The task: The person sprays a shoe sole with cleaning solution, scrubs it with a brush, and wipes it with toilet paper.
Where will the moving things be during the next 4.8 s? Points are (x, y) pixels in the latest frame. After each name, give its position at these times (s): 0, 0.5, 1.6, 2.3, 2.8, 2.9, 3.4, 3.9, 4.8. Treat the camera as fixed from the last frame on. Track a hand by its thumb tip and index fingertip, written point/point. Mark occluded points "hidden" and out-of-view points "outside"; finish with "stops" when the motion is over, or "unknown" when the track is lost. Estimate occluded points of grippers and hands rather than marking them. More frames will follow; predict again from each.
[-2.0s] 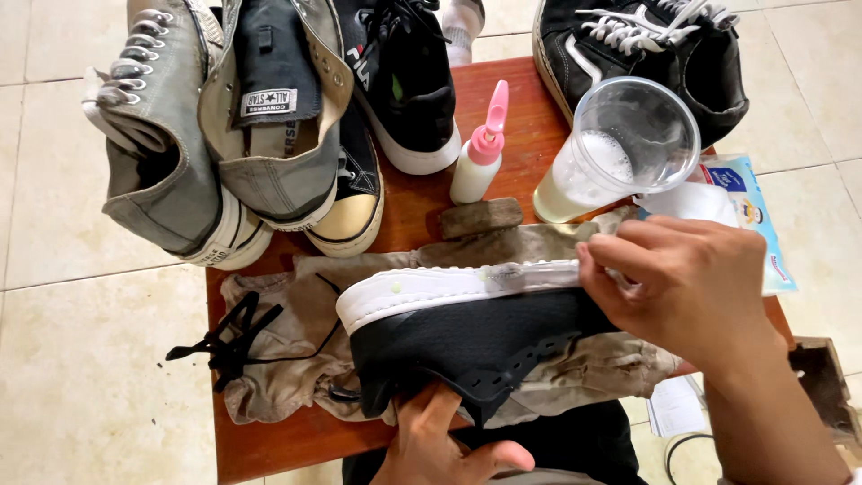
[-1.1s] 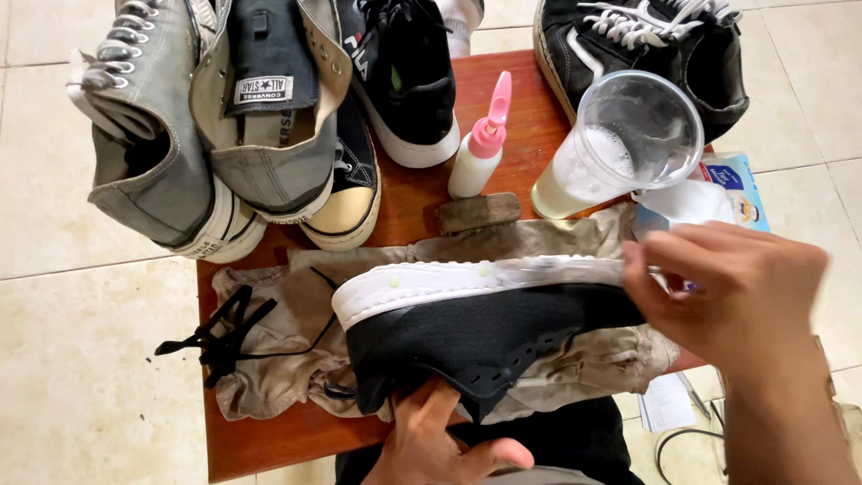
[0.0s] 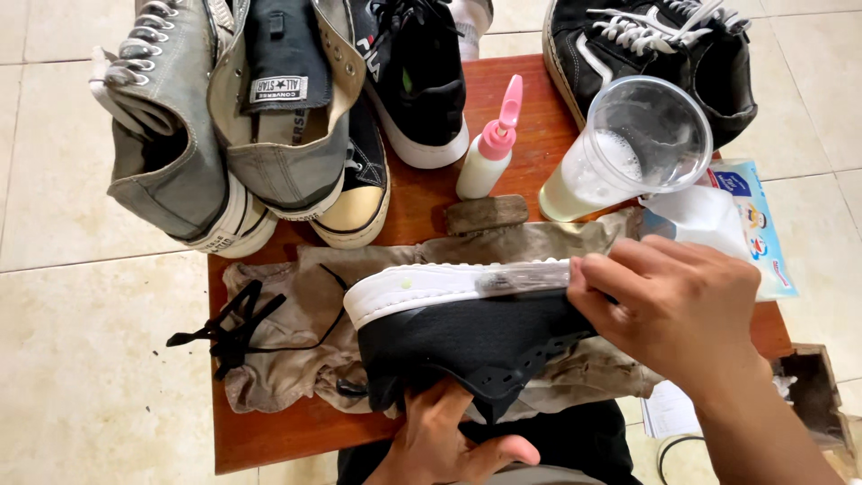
black sneaker with white sole, no laces: (498, 326) (494, 326) (493, 323) (496, 308) (506, 418) (509, 423) (513, 421) (514, 372) (514, 345)
clear plastic toothbrush: (550, 279) (541, 278) (606, 256) (683, 277) (728, 324) (711, 335) (717, 303) (727, 324) (703, 275)
left hand: (534, 452)/(503, 367) (528, 452)/(494, 369) (520, 446)/(497, 369) (464, 359)/(460, 368) (407, 381)/(389, 393) (423, 371)/(411, 375) (493, 356)/(486, 355) (517, 314)/(494, 286) (519, 285)/(496, 251)
right hand: (589, 246)/(613, 295) (587, 247)/(607, 297) (637, 271)/(637, 235) (740, 295)/(745, 281) (775, 393)/(770, 377) (749, 411)/(721, 387) (621, 375)/(690, 321) (632, 370)/(698, 340) (628, 334)/(687, 286)

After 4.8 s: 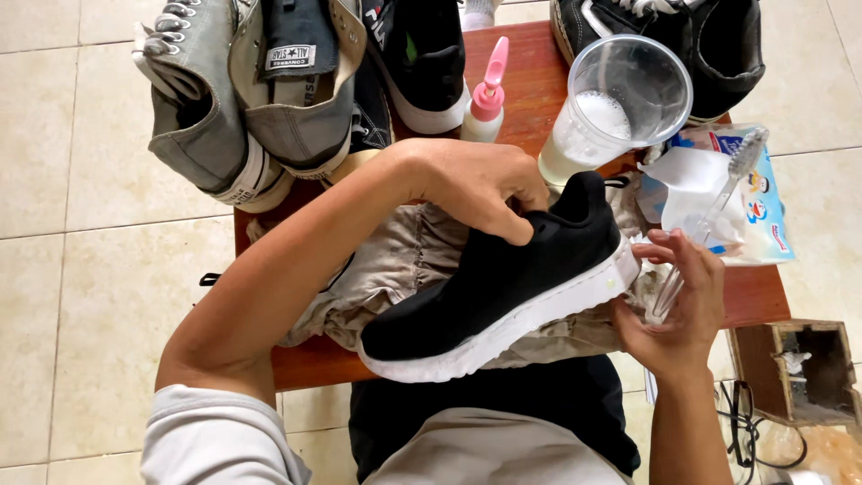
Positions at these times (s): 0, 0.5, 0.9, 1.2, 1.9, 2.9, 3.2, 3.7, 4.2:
black sneaker with white sole, no laces: (515, 291) (513, 269) (512, 272) (505, 272) (511, 269) (512, 266) (512, 265) (501, 267) (504, 273)
clear plastic toothbrush: (700, 229) (698, 223) (703, 191) (695, 140) (665, 105) (690, 96) (710, 117) (693, 141) (661, 173)
left hand: (519, 233)/(498, 200) (506, 238)/(507, 169) (439, 369)/(378, 270) (417, 354)/(359, 293) (431, 358)/(381, 323) unknown
right hand: (628, 290)/(681, 238) (619, 281)/(674, 226) (677, 270)/(686, 206) (711, 196)/(722, 173) (653, 95)/(660, 107) (674, 86)/(677, 90) (753, 146)/(739, 137) (730, 205)/(714, 188) (696, 192)/(709, 190)

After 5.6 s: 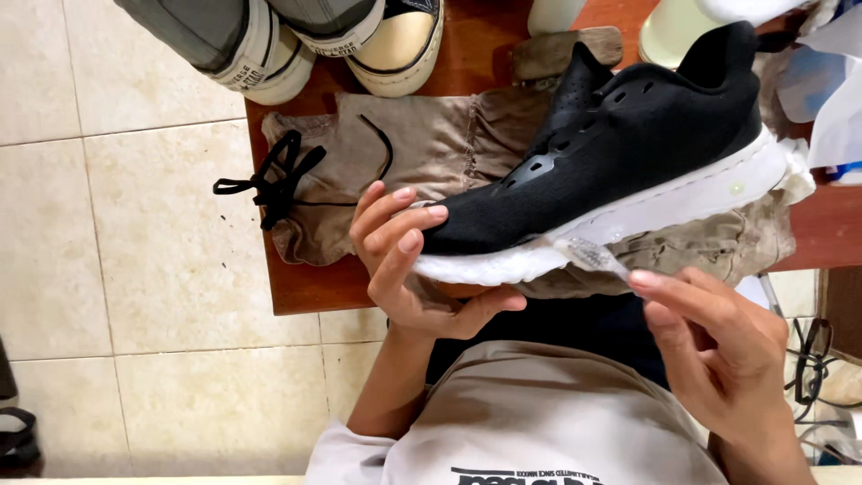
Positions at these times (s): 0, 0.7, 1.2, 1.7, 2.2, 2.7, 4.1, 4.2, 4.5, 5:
black sneaker with white sole, no laces: (609, 172) (617, 175) (618, 172) (607, 174) (616, 166) (612, 168) (581, 168) (582, 171) (566, 176) (584, 176)
clear plastic toothbrush: (622, 272) (608, 277) (653, 252) (667, 248) (593, 280) (589, 275) (582, 253) (539, 264) (632, 257) (649, 261)
left hand: (523, 305)/(413, 240) (508, 275)/(416, 241) (504, 271)/(413, 242) (521, 280)/(413, 242) (520, 274)/(416, 239) (527, 279)/(415, 235) (510, 272)/(396, 226) stops
right hand: (660, 309)/(638, 276) (656, 306)/(632, 276) (677, 298)/(664, 265) (676, 300)/(669, 265) (631, 325)/(625, 286) (628, 318)/(619, 277) (603, 242)/(640, 282) (562, 245)/(601, 291) (640, 247)/(687, 287) (667, 247)/(716, 300)

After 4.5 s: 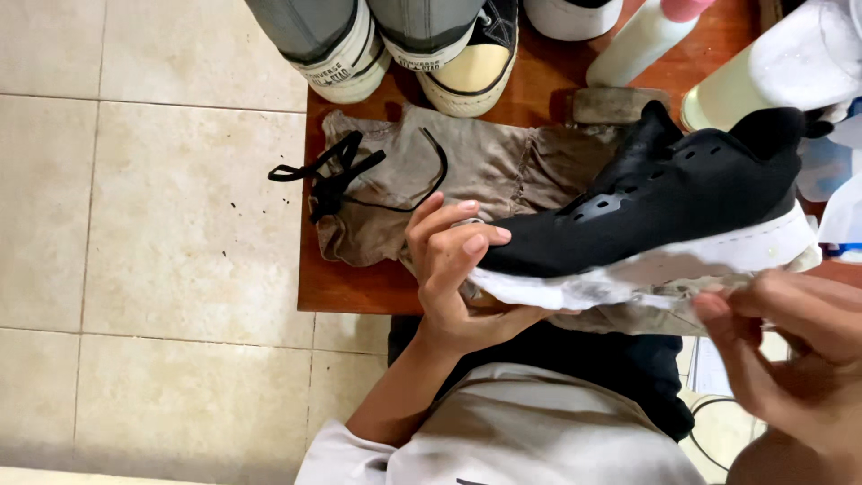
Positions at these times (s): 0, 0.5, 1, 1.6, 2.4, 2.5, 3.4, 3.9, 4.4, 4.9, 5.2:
black sneaker with white sole, no laces: (646, 218) (663, 221) (673, 220) (673, 223) (679, 222) (676, 224) (687, 208) (670, 201) (664, 202) stops
clear plastic toothbrush: (673, 303) (690, 309) (704, 309) (654, 312) (717, 310) (665, 316) (670, 296) (637, 282) (651, 287) (669, 292) (633, 287)
left hand: (559, 301)/(478, 243) (560, 301)/(480, 243) (570, 305)/(481, 246) (578, 311)/(478, 241) (580, 309)/(480, 246) (584, 310)/(482, 245) (568, 278)/(503, 194) (553, 262)/(476, 182) (544, 259)/(471, 187) (544, 260)/(482, 196) (548, 261)/(482, 192)
right hand: (684, 294)/(724, 338) (711, 298)/(752, 353) (727, 303)/(735, 347) (695, 306)/(718, 365) (745, 310)/(768, 369) (696, 314)/(722, 374) (703, 301)/(728, 359) (675, 289)/(699, 344) (686, 295)/(705, 344) (699, 299)/(714, 349) (677, 296)/(698, 350)

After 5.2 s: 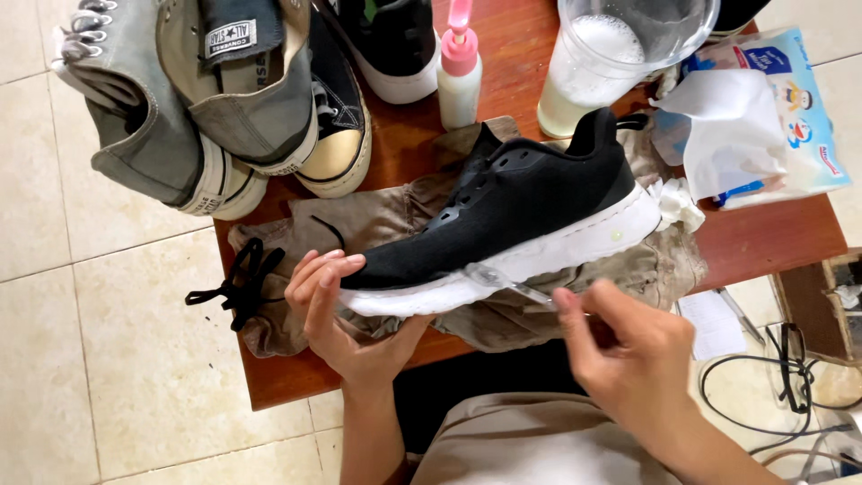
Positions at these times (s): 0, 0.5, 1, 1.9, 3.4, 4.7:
clear plastic toothbrush: (536, 296) (540, 297) (550, 296) (560, 292) (592, 279) (553, 295)
right hand: (576, 293)/(609, 338) (573, 292)/(608, 336) (583, 289)/(618, 335) (599, 280)/(648, 336) (620, 271)/(669, 325) (588, 278)/(642, 330)

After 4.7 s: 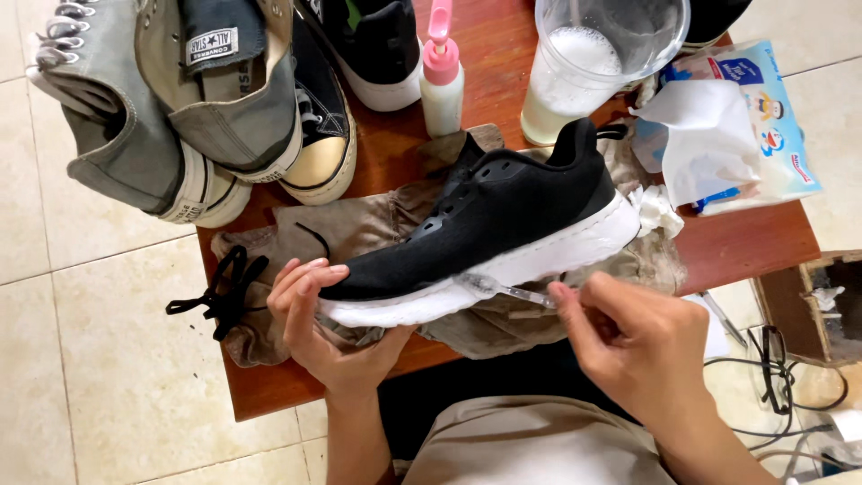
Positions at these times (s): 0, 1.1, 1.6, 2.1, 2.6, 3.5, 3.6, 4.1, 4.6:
clear plastic toothbrush: (536, 298) (621, 266) (627, 268) (623, 267) (628, 271) (632, 269) (680, 264) (687, 252) (741, 66)
right hand: (570, 281)/(623, 331) (636, 254)/(677, 307) (639, 258)/(669, 305) (641, 258)/(678, 308) (645, 262)/(679, 309) (658, 255)/(689, 303) (697, 245)/(724, 298) (710, 235)/(733, 289) (768, 52)/(815, 83)

